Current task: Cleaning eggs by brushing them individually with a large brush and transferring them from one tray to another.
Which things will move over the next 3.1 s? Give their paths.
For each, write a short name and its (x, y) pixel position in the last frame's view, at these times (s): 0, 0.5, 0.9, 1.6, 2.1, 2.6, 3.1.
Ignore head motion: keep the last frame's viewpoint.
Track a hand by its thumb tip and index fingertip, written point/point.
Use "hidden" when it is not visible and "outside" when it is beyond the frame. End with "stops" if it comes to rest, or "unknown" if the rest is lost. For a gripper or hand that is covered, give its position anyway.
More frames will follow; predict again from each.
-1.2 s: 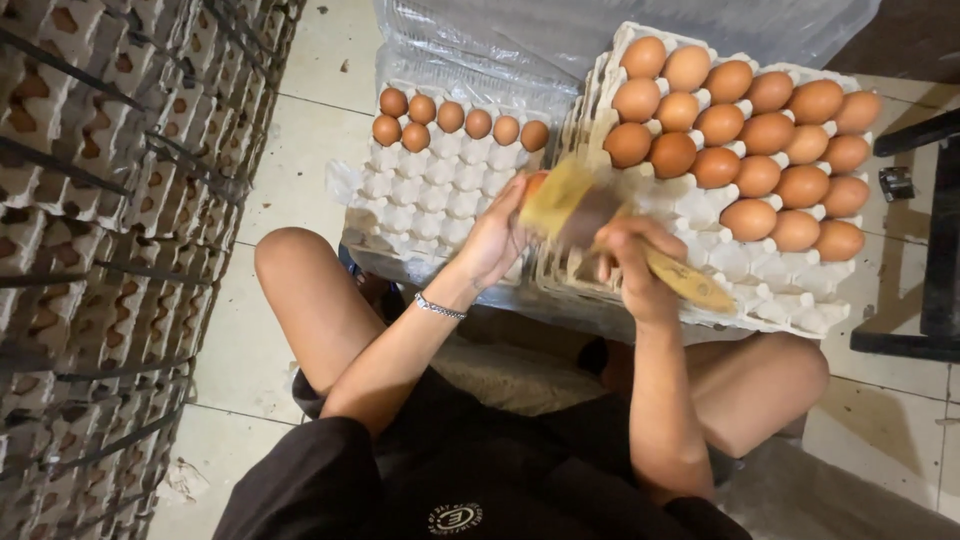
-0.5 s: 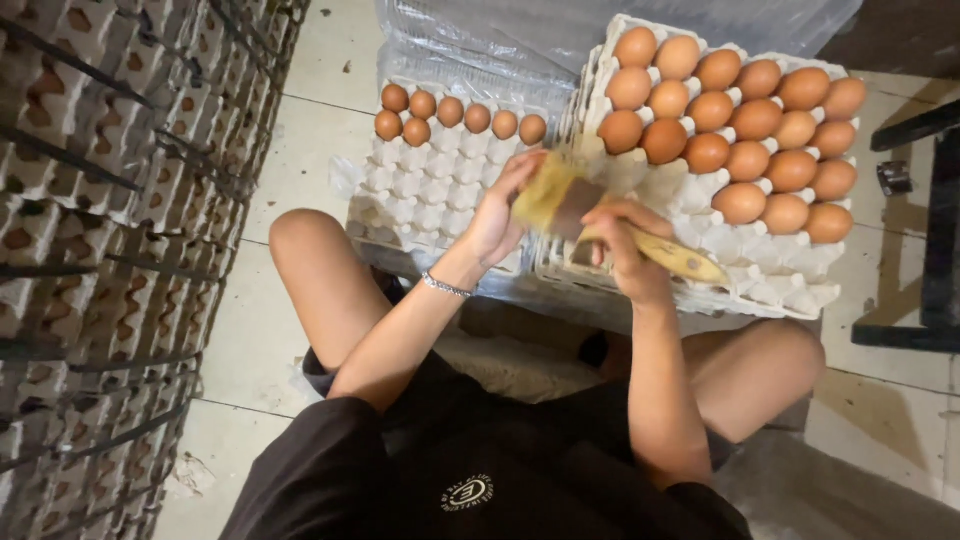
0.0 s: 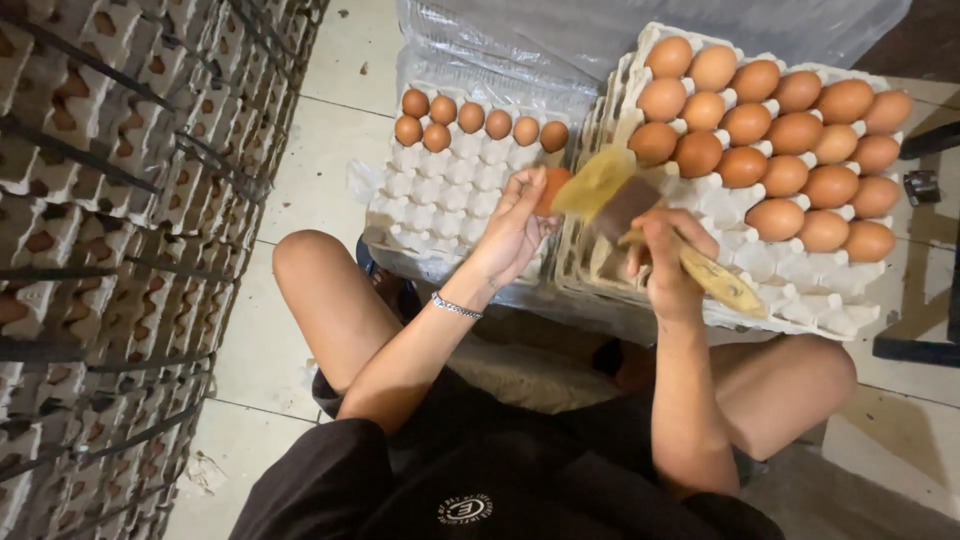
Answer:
large wooden-handled brush: (653, 228) (645, 237) (649, 230) (641, 253) (647, 238) (644, 232) (644, 258)
left hand: (535, 175)/(543, 174) (544, 180)/(548, 164) (539, 177)/(559, 162) (538, 172)/(558, 161) (537, 181)/(548, 171) (536, 170)/(568, 167) (532, 164)/(561, 166)
right hand: (654, 217)/(635, 221) (629, 230)/(620, 239) (640, 225)/(629, 233) (621, 242)/(615, 251) (643, 226)/(625, 250) (637, 228)/(620, 239) (621, 250)/(613, 261)

